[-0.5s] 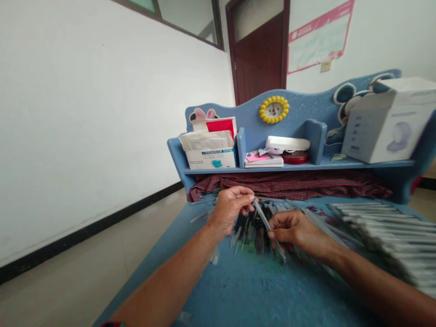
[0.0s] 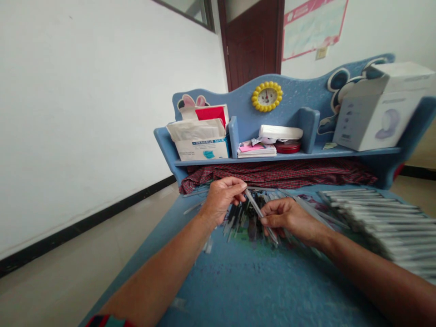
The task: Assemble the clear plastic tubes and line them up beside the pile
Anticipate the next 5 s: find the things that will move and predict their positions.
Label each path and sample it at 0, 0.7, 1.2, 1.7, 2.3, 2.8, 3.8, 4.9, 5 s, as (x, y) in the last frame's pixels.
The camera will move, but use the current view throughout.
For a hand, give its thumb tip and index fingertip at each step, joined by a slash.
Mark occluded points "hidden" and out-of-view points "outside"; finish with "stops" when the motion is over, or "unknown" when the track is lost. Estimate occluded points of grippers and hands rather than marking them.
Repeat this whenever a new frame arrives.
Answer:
left hand: (249, 186)/(246, 188) (248, 185)/(248, 187) (248, 186)/(247, 188) (248, 189)/(246, 191) (246, 185)/(245, 190) (245, 185)/(247, 188) (246, 184)/(246, 189) (249, 192)/(246, 197) (248, 192)/(246, 197)
right hand: (259, 220)/(263, 225) (261, 218)/(262, 223) (264, 214)/(259, 219) (264, 209)/(258, 215) (267, 209)/(257, 214) (267, 208)/(257, 211) (266, 208)/(257, 213) (265, 209)/(254, 210) (265, 210)/(254, 210)

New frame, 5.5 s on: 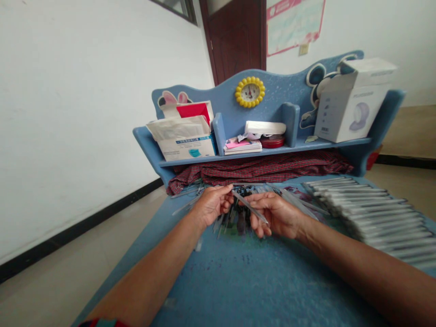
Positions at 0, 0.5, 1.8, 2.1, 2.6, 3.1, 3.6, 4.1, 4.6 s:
clear plastic pen tube: (250, 207) (251, 200) (251, 202) (249, 206) (251, 204) (250, 206) (249, 207) (250, 203) (245, 215)
left hand: (235, 186)/(232, 194) (240, 187)/(238, 185) (229, 198)/(241, 206) (172, 200)/(215, 225) (176, 204)/(221, 229) (174, 224)/(223, 252) (175, 226)/(222, 254) (225, 177)/(223, 187) (229, 180)/(225, 190)
right hand: (250, 204)/(240, 206) (252, 199)/(246, 201) (251, 198)/(246, 201) (247, 204)/(238, 201) (248, 201)/(239, 199) (247, 204)/(237, 197) (246, 205)/(236, 198) (249, 202)/(238, 198) (246, 215)/(234, 211)

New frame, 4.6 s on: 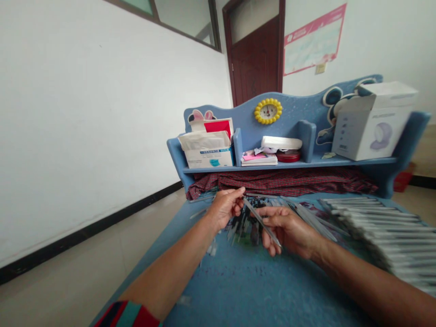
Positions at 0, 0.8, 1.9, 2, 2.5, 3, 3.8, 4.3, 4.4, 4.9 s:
clear plastic pen tube: (262, 223) (260, 225) (261, 224) (262, 223) (265, 228) (268, 222) (267, 219) (273, 207) (273, 208) (272, 211)
left hand: (247, 188)/(242, 198) (248, 196)/(241, 205) (245, 199)/(244, 202) (245, 198)/(245, 200) (246, 202)/(248, 203) (224, 232)/(228, 237) (239, 215)/(241, 209) (239, 219)/(238, 215) (239, 219)/(238, 215) (245, 222)/(248, 222)
right hand: (263, 222)/(251, 217) (261, 225)/(247, 217) (261, 222)/(249, 218) (263, 222)/(250, 218) (262, 225)/(252, 223) (264, 217)/(265, 224) (265, 215)/(268, 221) (266, 211)/(269, 206) (266, 212)/(269, 208) (263, 215)/(266, 214)

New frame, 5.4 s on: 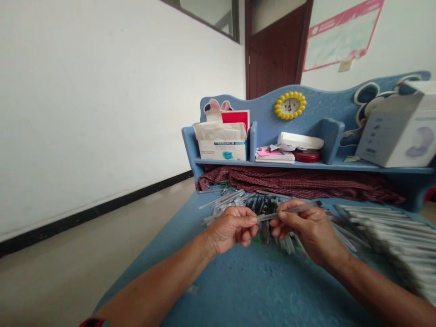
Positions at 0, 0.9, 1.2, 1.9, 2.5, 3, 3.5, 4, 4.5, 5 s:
clear plastic pen tube: (287, 212) (278, 205) (281, 204) (303, 251) hidden hidden hidden hidden hidden hidden
small clear pen cap: (261, 219) (262, 211) (263, 209) (287, 250) hidden hidden hidden hidden hidden hidden
left hand: (260, 221)/(256, 224) (262, 213)/(257, 216) (263, 211)/(259, 214) (278, 249)/(274, 251) (275, 243)/(270, 244) (271, 240)/(265, 243) (260, 227)/(257, 231) (251, 220)/(249, 225) (259, 218)/(254, 220) (249, 213)/(248, 218)
right hand: (279, 213)/(280, 213) (282, 202)/(278, 203) (300, 197)/(300, 195) (341, 262)/(336, 267) outside (435, 234)/(423, 230) (308, 243)/(309, 250) (282, 228)/(286, 233) (283, 232)/(282, 238) (285, 228)/(286, 236)

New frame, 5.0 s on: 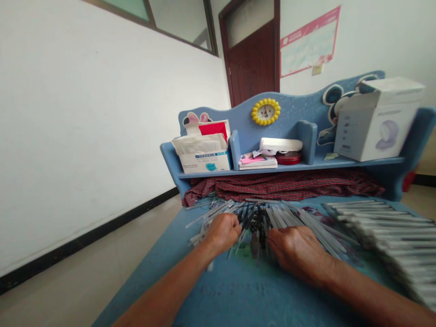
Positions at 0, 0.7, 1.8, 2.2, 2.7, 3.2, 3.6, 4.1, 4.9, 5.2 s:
thin black pen refill: hidden hidden (281, 207) (277, 218) (269, 236) (270, 237) (271, 237) (271, 235) (274, 231) (274, 231)
left hand: (238, 227)/(238, 233) (246, 233)/(240, 236) (253, 219)/(252, 236) (266, 237)/(266, 251) (273, 241)/(274, 256) (276, 242)/(277, 259) (278, 244)/(278, 260) (279, 247)/(279, 262) stops
right hand: (275, 240)/(277, 248) (273, 243)/(274, 251) (273, 216)/(276, 232) (271, 216)/(275, 227) (267, 226)/(266, 236) (267, 226)/(264, 237) (267, 227)/(263, 232) (268, 227)/(262, 231) stops

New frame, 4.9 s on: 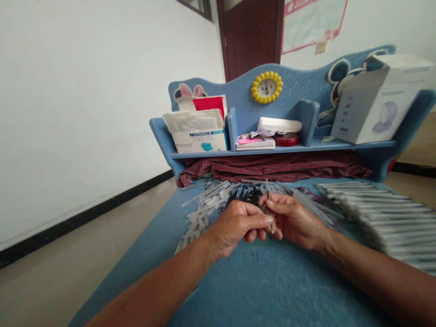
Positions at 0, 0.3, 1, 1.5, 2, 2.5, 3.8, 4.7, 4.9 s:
thin black pen refill: (269, 205) (270, 205) (270, 205) (268, 204) (273, 198) (268, 207) (281, 189) (273, 200) (265, 203)
left hand: (273, 219)/(272, 233) (274, 220)/(272, 234) (271, 218)/(270, 232) (236, 197)/(233, 205) (225, 200)/(222, 205) (217, 203)/(216, 202) (245, 217)/(242, 215) (253, 222)/(248, 218) (250, 212)/(248, 208)
right hand: (266, 203)/(259, 205) (266, 203)/(259, 205) (266, 204)/(261, 207) (264, 203)/(268, 213) (264, 206)/(264, 207) (263, 209)/(262, 209) (266, 189)/(266, 195) (259, 205)/(252, 196) (266, 196)/(259, 197)

